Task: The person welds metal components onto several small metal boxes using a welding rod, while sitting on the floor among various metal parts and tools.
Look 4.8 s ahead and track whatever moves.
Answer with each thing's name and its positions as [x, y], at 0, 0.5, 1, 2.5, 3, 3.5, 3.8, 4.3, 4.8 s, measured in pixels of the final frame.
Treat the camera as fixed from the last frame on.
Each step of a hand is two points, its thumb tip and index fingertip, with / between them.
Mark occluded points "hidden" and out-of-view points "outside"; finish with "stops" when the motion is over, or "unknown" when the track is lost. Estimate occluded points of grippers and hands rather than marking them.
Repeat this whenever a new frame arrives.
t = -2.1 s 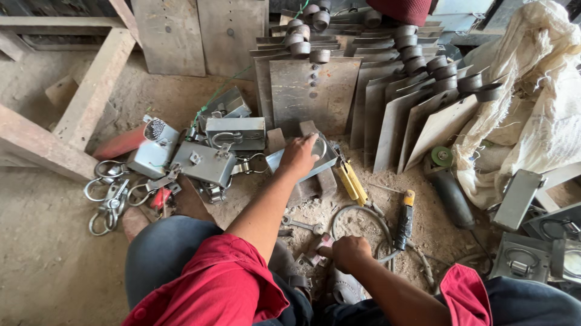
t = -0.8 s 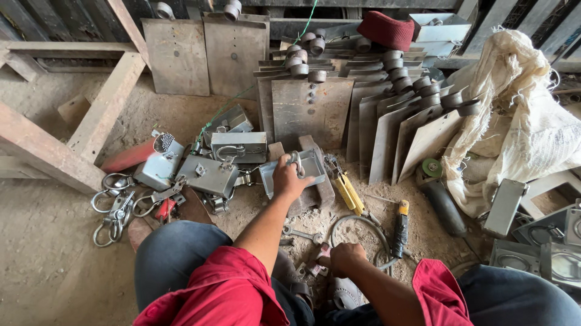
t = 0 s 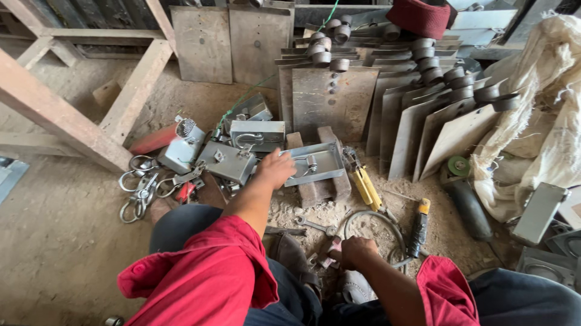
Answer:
wooden-handled hammer: [335, 254] [335, 252] [349, 253] [349, 253] [349, 253] [349, 253] [340, 251] [365, 170] [351, 170]
yellow and black welding electrode holder: [419, 226] [419, 226] [412, 233] [379, 165] [399, 187] [397, 227] stops
left hand: [283, 174]/[289, 174] [309, 195]/[300, 169] [318, 128]/[300, 149] [300, 122]/[292, 150] [300, 121]/[298, 146] [301, 121]/[298, 149] stops
right hand: [328, 255]/[351, 258] [329, 255]/[346, 252] [404, 194]/[412, 202] [392, 160]/[388, 165] [419, 183]/[415, 191] [380, 210]/[381, 217] [335, 251]/[356, 269] [373, 168]/[362, 187] [358, 165]/[348, 184]

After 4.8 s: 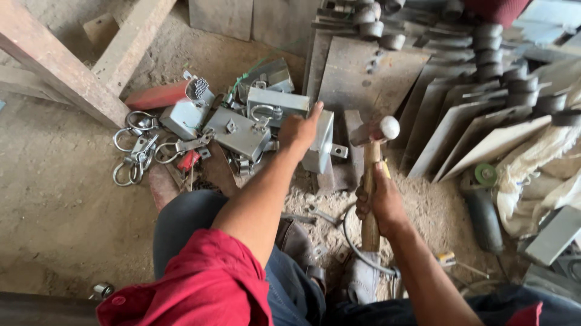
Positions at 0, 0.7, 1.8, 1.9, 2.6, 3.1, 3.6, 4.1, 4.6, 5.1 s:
wooden-handled hammer: [372, 172] [359, 182] [362, 188] [362, 186] [341, 242] [343, 259] stops
yellow and black welding electrode holder: [438, 261] [438, 261] [438, 261] [438, 261] [438, 261] [453, 262] [439, 273] [470, 206] [438, 206] [398, 202]
left hand: [321, 103]/[307, 134] [329, 105]/[317, 134] [331, 108]/[313, 131] [331, 107]/[314, 133] [327, 108]/[304, 129] [322, 105]/[301, 122] [325, 108]/[305, 133] [313, 104]/[305, 126] [320, 106]/[309, 130] [316, 105]/[309, 136]
right hand: [380, 166]/[364, 184] [363, 179]/[350, 194] [366, 184]/[351, 198] [362, 186]/[348, 201] [334, 251]/[346, 254] [433, 245]/[449, 263] [421, 227]/[437, 243] [435, 192]/[464, 202] [441, 184]/[422, 181] [361, 201]/[373, 195]

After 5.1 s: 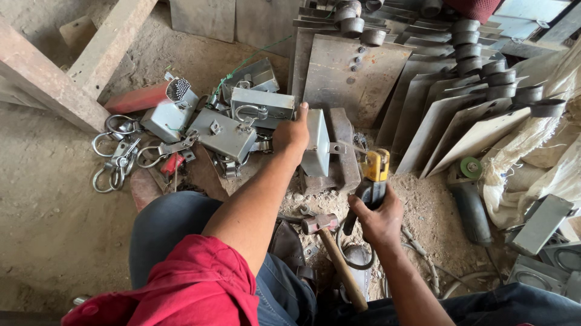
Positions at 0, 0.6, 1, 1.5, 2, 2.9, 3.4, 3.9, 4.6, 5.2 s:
right hand: [352, 198]/[364, 192] [342, 196]/[354, 194] [344, 199]/[353, 195] [341, 198]/[350, 194] [340, 199]/[351, 195] [339, 200]/[348, 197] [339, 202]/[350, 195] [341, 197]/[349, 196] stops

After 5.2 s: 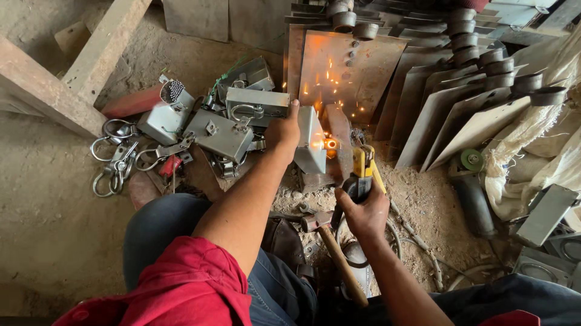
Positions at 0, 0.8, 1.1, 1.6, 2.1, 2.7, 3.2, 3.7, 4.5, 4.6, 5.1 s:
yellow and black welding electrode holder: [357, 182] [353, 183] [353, 183] [354, 184] [356, 182] [355, 183] [355, 183] [357, 180] [352, 182] [352, 182] [370, 176]
right hand: [339, 192]/[349, 189] [336, 195]/[345, 191] [334, 194]/[346, 191] [339, 197]/[349, 193] [338, 193]/[347, 191] [338, 196]/[346, 196] [335, 194]/[345, 190] [339, 191]/[349, 189] [335, 193]/[346, 191] [334, 193]/[345, 191] [351, 184]/[359, 184]

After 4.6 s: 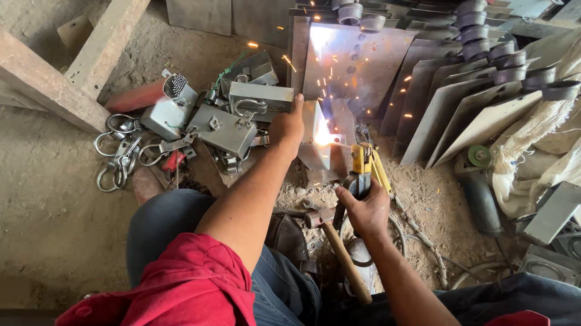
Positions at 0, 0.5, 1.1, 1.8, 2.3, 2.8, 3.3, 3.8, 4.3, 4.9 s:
small steel box with tab: [314, 136] [313, 136] [315, 141] [309, 158] stops
yellow and black welding electrode holder: [358, 178] [376, 173] [384, 174] [358, 178] [341, 183] [344, 184] [341, 185] [341, 184] [348, 185] [343, 183]
left hand: [301, 97]/[295, 123] [300, 95]/[292, 122] [303, 103]/[294, 129] [274, 144]/[284, 153] [272, 149]/[281, 158] [271, 154]/[280, 161] [272, 154]/[281, 159] stops
right hand: [339, 190]/[350, 187] [357, 181]/[365, 181] [362, 173]/[369, 178] [343, 177]/[347, 181] [326, 189]/[331, 192] [328, 187]/[335, 189] [326, 190]/[328, 192] [326, 189]/[329, 191] [331, 191]/[341, 193] [329, 187]/[332, 191]

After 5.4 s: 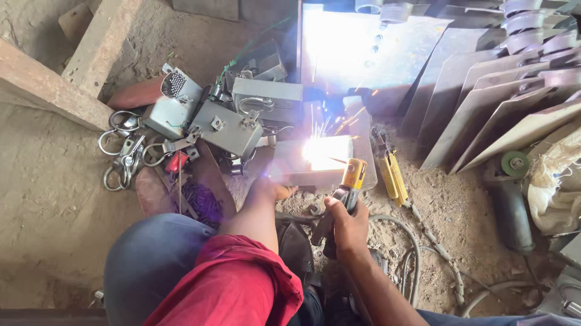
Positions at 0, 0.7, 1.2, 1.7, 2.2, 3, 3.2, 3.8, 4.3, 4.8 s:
small steel box with tab: [312, 160] [320, 153] [317, 156] [317, 155] [321, 155] [322, 154] [321, 154] [316, 144] [328, 149] [330, 152]
yellow and black welding electrode holder: [346, 195] [369, 191] [355, 189] [352, 187] [353, 190] [371, 182] [369, 184] [391, 182] [373, 185] [382, 183]
left hand: [284, 152]/[292, 151] [285, 144]/[290, 142] [283, 152]/[293, 148] [286, 150]/[298, 147] [286, 145]/[300, 143] [278, 153]/[297, 151] [277, 152]/[297, 151] [285, 126]/[301, 148] [312, 134]/[310, 150] [312, 138]/[309, 149]
right hand: [330, 199]/[332, 202] [350, 191]/[357, 195] [337, 194]/[344, 195] [335, 190]/[342, 192] [333, 193]/[341, 194] [351, 181]/[356, 193] [348, 182]/[355, 191] [368, 181]/[374, 191] [352, 188]/[361, 198] [361, 186]/[367, 194]

